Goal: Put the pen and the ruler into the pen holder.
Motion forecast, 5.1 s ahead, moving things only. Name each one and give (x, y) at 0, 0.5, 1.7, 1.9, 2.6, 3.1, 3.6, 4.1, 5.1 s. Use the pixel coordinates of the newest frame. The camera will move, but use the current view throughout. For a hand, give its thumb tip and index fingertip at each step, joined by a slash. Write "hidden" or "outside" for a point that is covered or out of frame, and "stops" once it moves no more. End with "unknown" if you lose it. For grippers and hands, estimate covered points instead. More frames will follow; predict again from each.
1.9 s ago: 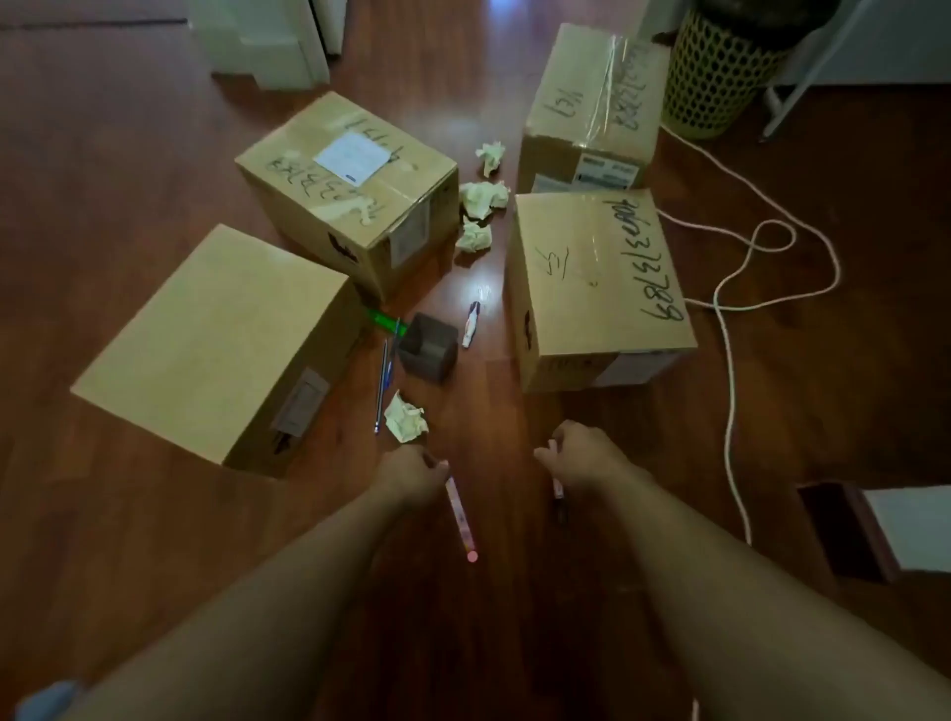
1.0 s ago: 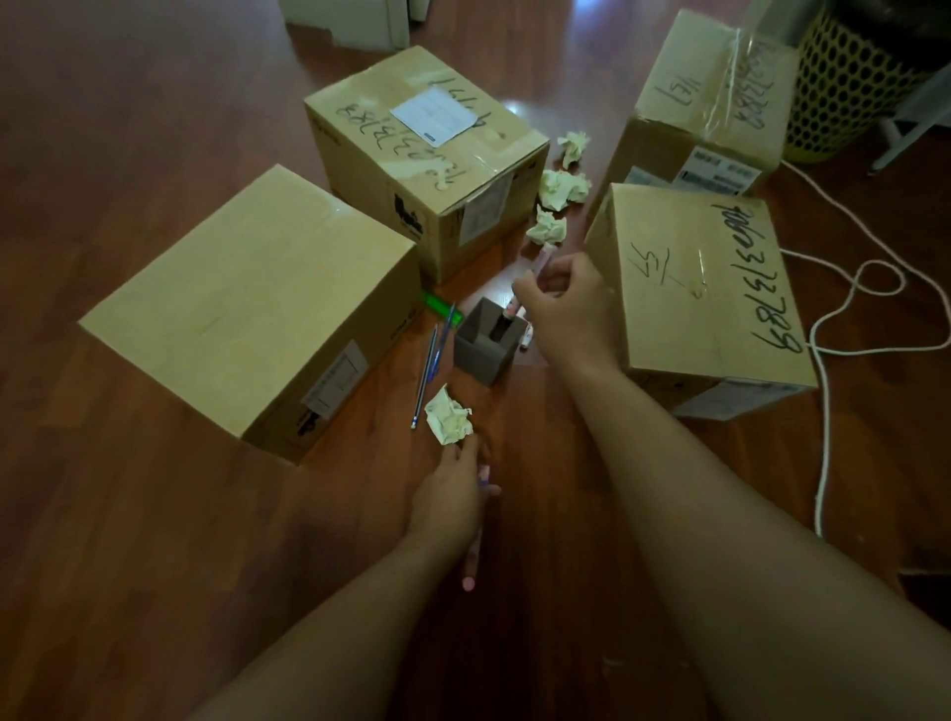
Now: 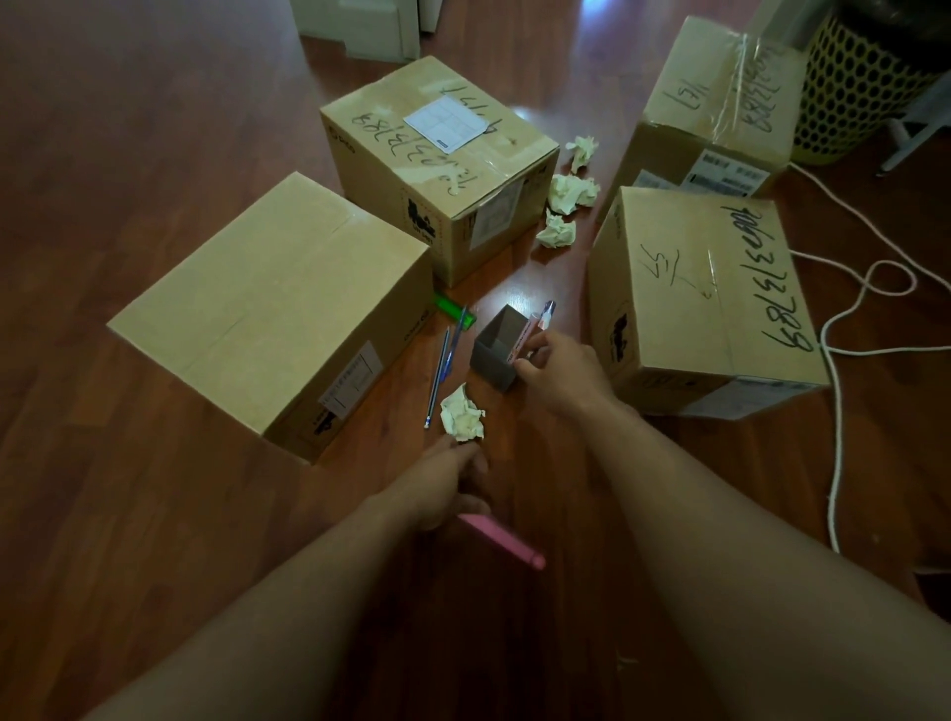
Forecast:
pink ruler: (495, 534) (484, 530) (490, 351) stops
pale pink pen: (523, 339) (528, 348) (494, 353) stops
white correction pen: (545, 317) (545, 317) (536, 334) (538, 334) (544, 337) (514, 297) (523, 360) (499, 396) (499, 396)
dark striped pencil: (437, 381) (437, 381) (437, 381) (437, 381) (440, 345) (441, 281) (499, 351) (484, 377) (484, 377)
blue ballpoint pen: (452, 348) (452, 348) (452, 348) (452, 348) (452, 348) (452, 348) (452, 348) (452, 348) (431, 367)
gray square pen holder: (502, 348) (512, 354) (501, 374) stops
left hand: (481, 504)/(484, 470) (455, 528)/(460, 518) (487, 347)/(466, 337) (429, 324)/(425, 337) (441, 393)/(429, 391) (469, 322)/(473, 315) (500, 379)/(503, 351) (477, 334)/(489, 336) (416, 405)/(403, 400)
right hand: (520, 358)/(524, 346) (518, 360)/(526, 359) (540, 313)/(543, 325) (541, 314)/(542, 314) (534, 343)/(558, 326) (508, 302)/(513, 305) (532, 349)/(525, 349) (525, 353)/(515, 348) (496, 310)/(500, 320)

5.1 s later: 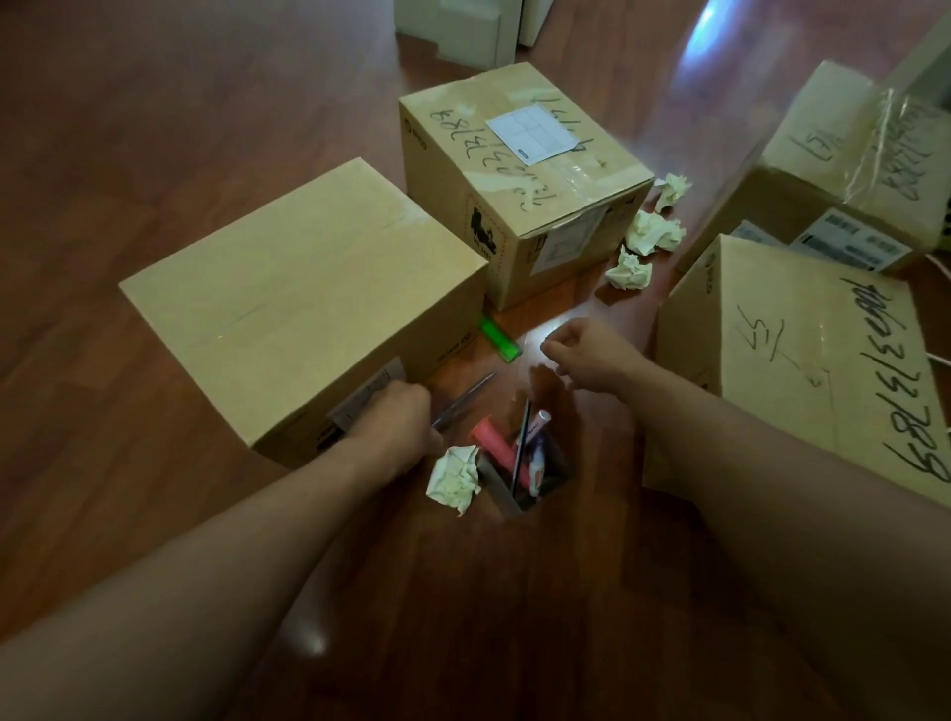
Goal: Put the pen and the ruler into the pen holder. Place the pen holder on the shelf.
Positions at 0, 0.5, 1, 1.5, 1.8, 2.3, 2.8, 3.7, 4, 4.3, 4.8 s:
pink ruler: (498, 447) (498, 447) (498, 447) (498, 447) (498, 447) (493, 445) (517, 385) hidden hidden hidden hidden
dark striped pencil: (520, 446) (520, 446) (520, 446) (520, 446) (520, 446) (534, 418) (562, 345) hidden hidden hidden hidden
blue ballpoint pen: (462, 400) (431, 384) (480, 338) (494, 466) (528, 471) (505, 460) (572, 380) hidden hidden hidden hidden
green ruler: (499, 337) (492, 335) (598, 271) (583, 467) (560, 481) (544, 450) (602, 358) hidden hidden hidden hidden
gray square pen holder: (525, 473) (525, 473) (525, 473) (525, 473) (525, 473) (526, 475) (570, 416) hidden hidden hidden hidden
left hand: (436, 439)/(422, 430) (419, 428)/(410, 428) (427, 335)/(431, 334) (470, 469)/(468, 455) (502, 482)/(471, 445) (491, 483)/(511, 456) (522, 426)/(548, 346) unknown
right hand: (548, 347)/(550, 360) (500, 359)/(521, 345) (657, 266)/(656, 257) (606, 475)/(602, 456) (575, 477)/(576, 448) (500, 520)/(543, 447) (557, 465)/(596, 376) unknown

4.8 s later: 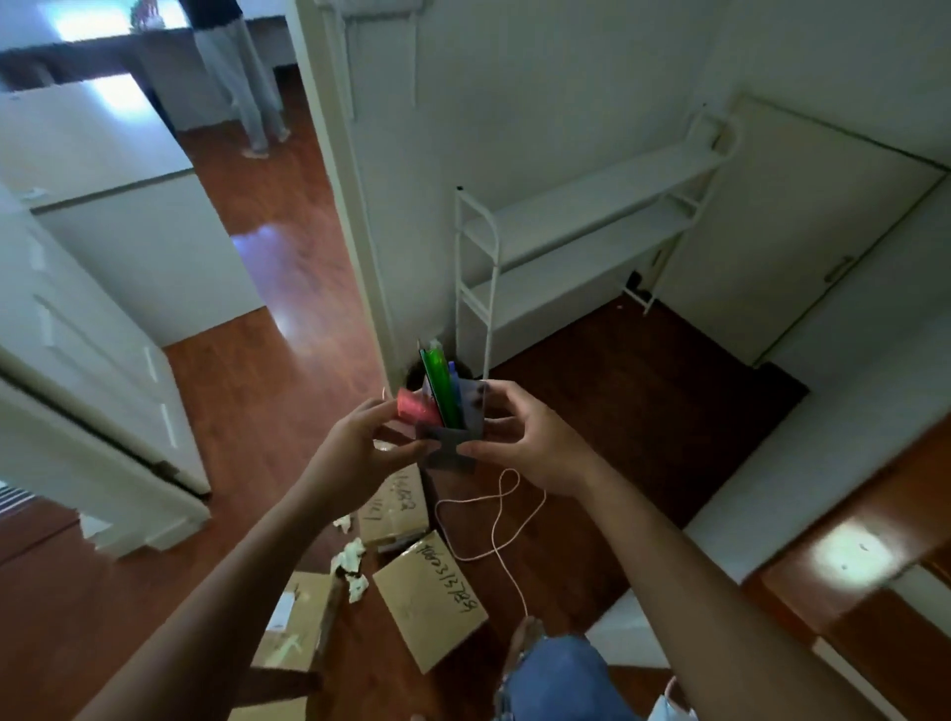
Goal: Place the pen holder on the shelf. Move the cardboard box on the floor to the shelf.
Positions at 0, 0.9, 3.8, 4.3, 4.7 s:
pink ruler: (418, 409) (568, 228) hidden hidden hidden
dark striped pencil: (428, 378) (568, 215) hidden hidden hidden
blue ballpoint pen: (455, 387) (588, 222) hidden hidden hidden
green ruler: (441, 384) (577, 220) hidden hidden hidden
gray square pen holder: (450, 428) (587, 236) hidden (510, 282) (510, 282)
left hand: (428, 451)/(435, 427) (572, 259)/(568, 216) unknown
right hand: (463, 447)/(474, 384) (597, 251)/(598, 220) (522, 288)/(521, 297) (549, 279)/(533, 273) (541, 293)/(519, 290)

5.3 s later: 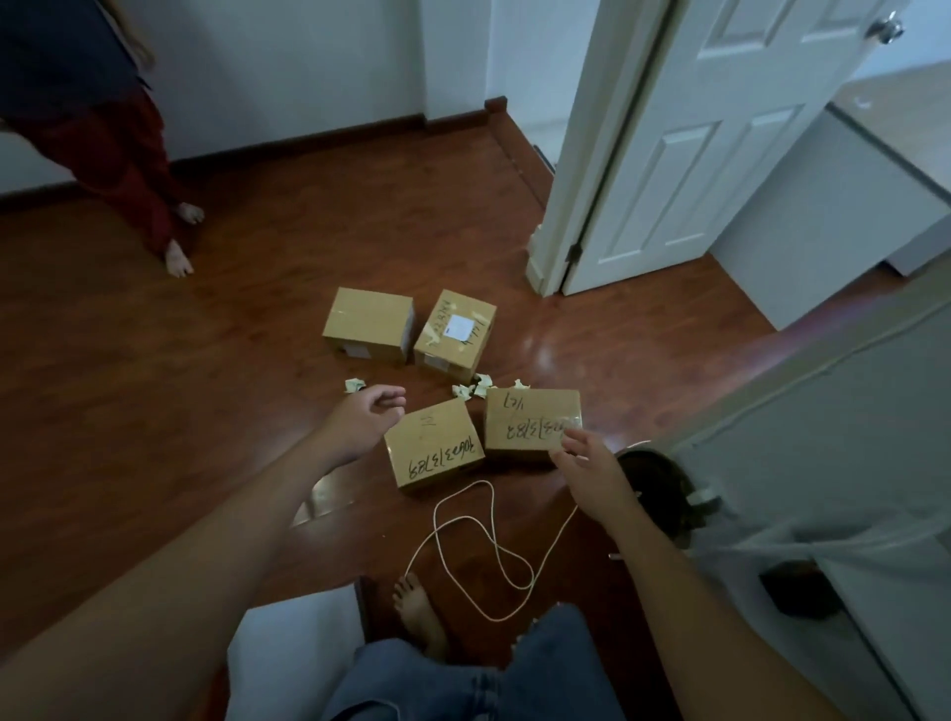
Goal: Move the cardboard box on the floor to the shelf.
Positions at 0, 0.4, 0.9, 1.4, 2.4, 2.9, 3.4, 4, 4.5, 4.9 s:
cardboard box with handwritten numbers: (435, 443) (435, 443) (435, 443) (435, 443) (420, 418) (407, 343) (434, 273) (560, 283) (810, 337) outside
left hand: (401, 415)/(405, 396) (350, 378)/(352, 367) (349, 351)/(351, 347) (373, 395)/(372, 397) (376, 402)/(372, 403) (340, 315)/(340, 304) (363, 194)/(362, 205) (499, 193)/(492, 189) (802, 215)/(796, 211) outside
right hand: (554, 452)/(567, 432) (486, 387)/(497, 374) (463, 345)/(475, 348) (448, 379)/(457, 387) (447, 396)/(459, 391) (451, 306)/(463, 314) (514, 245)/(508, 258) (667, 270)/(650, 293) outside outside

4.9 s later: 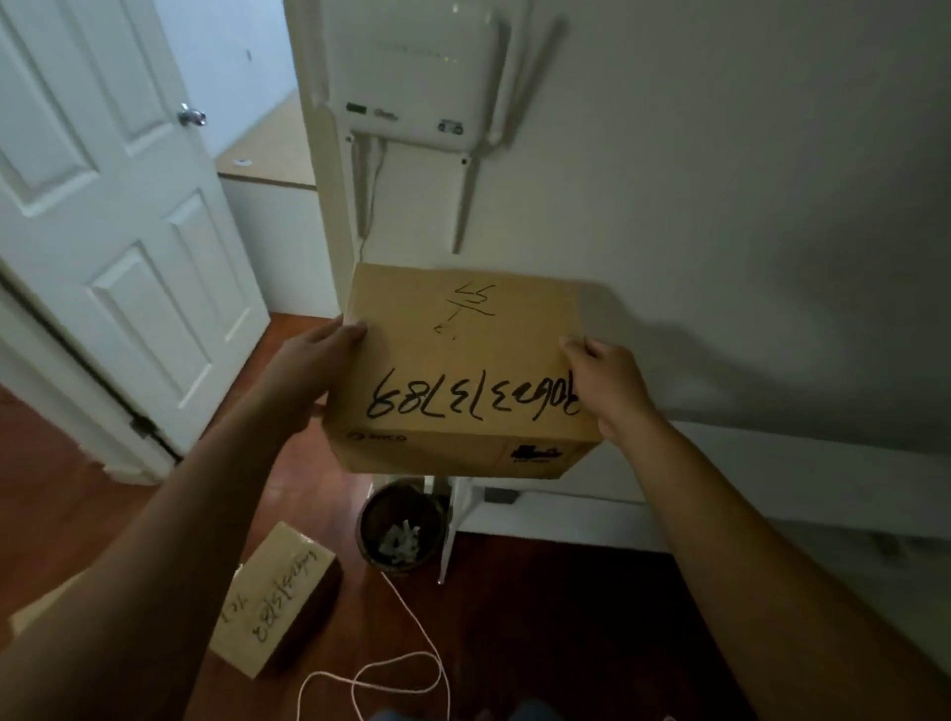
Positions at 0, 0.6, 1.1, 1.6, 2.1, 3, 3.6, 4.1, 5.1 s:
cardboard box with handwritten numbers: (462, 369) (612, 394) (586, 415) (556, 412) stops
left hand: (363, 316)/(359, 319) (543, 330)/(536, 329) (536, 375)/(520, 380) (509, 375)/(501, 389) (474, 381)/(461, 381) (27, 646)/(37, 645) outside (98, 644)/(103, 643) (217, 619)/(213, 620)
right hand: (567, 337)/(555, 359) (718, 374)/(703, 394) (675, 385)/(669, 410) (642, 382)/(641, 394) (631, 366)/(643, 352) (306, 429)/(312, 409) (218, 479)/(240, 462) (247, 490)/(263, 483) (289, 554)/(302, 542)

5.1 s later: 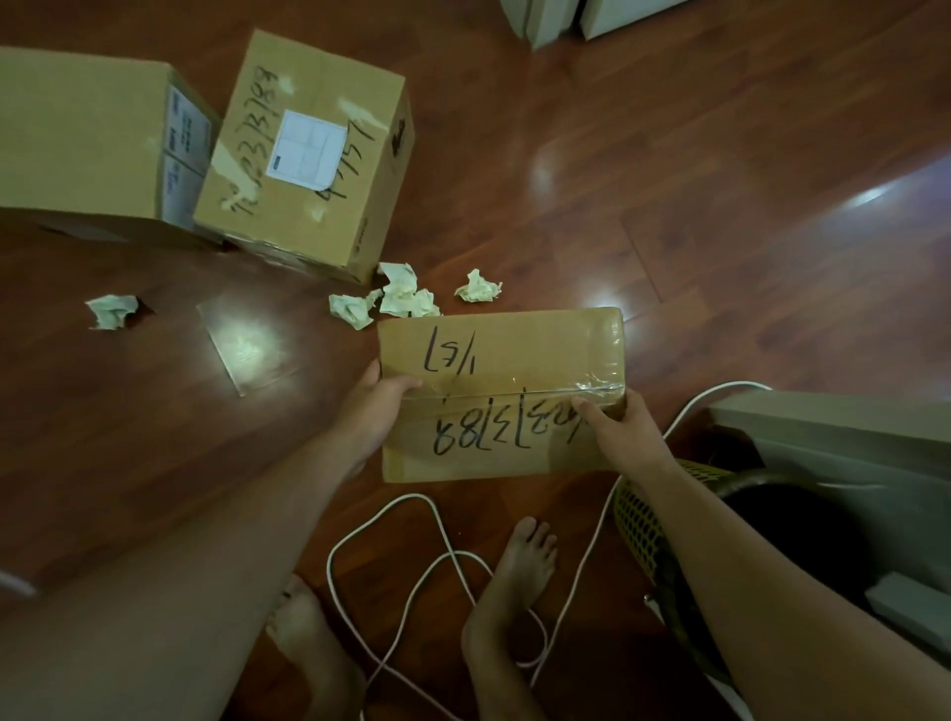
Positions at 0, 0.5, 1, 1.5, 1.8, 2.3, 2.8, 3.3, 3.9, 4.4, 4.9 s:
taped cardboard box with handwritten numbers: (502, 394) (524, 333) hidden hidden hidden hidden hidden hidden hidden hidden hidden
left hand: (416, 377)/(411, 354) (100, 212)/(131, 82) unknown
right hand: (579, 398)/(602, 390) (878, 373)/(894, 355) unknown

